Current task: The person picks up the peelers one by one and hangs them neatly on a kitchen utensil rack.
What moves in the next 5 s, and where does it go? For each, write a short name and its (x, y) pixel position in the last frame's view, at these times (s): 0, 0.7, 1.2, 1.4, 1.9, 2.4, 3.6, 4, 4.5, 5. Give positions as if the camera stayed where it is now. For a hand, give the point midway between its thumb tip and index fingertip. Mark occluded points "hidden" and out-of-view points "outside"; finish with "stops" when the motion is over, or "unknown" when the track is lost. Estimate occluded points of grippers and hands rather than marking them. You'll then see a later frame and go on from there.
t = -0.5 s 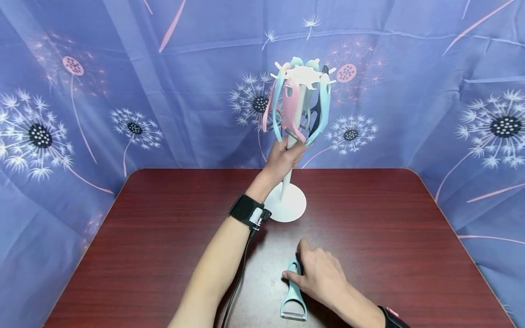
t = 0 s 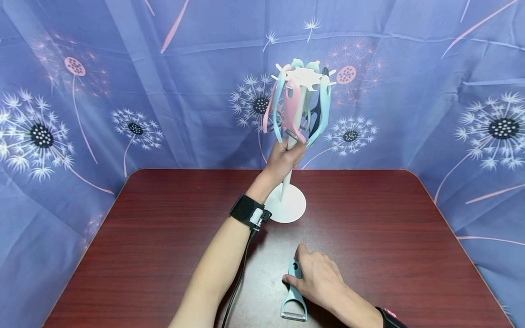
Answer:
light blue peeler: (294, 291) (295, 292) (297, 293) (297, 294) (297, 288) (298, 271) (302, 245) (305, 232) (311, 210) (317, 192)
right hand: (294, 271) (292, 274) (293, 275) (294, 276) (295, 275) (295, 260) (301, 233) (303, 221) (312, 204) (320, 188)

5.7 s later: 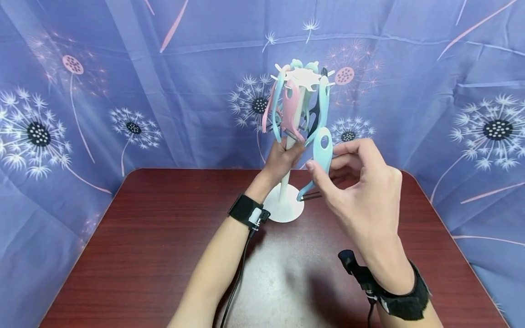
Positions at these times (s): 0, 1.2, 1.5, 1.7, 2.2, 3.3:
light blue peeler: (321, 162) (315, 125) (314, 120) (313, 119) (310, 119) (307, 116)
right hand: (325, 157) (321, 118) (320, 114) (317, 114) (315, 112) (313, 114)

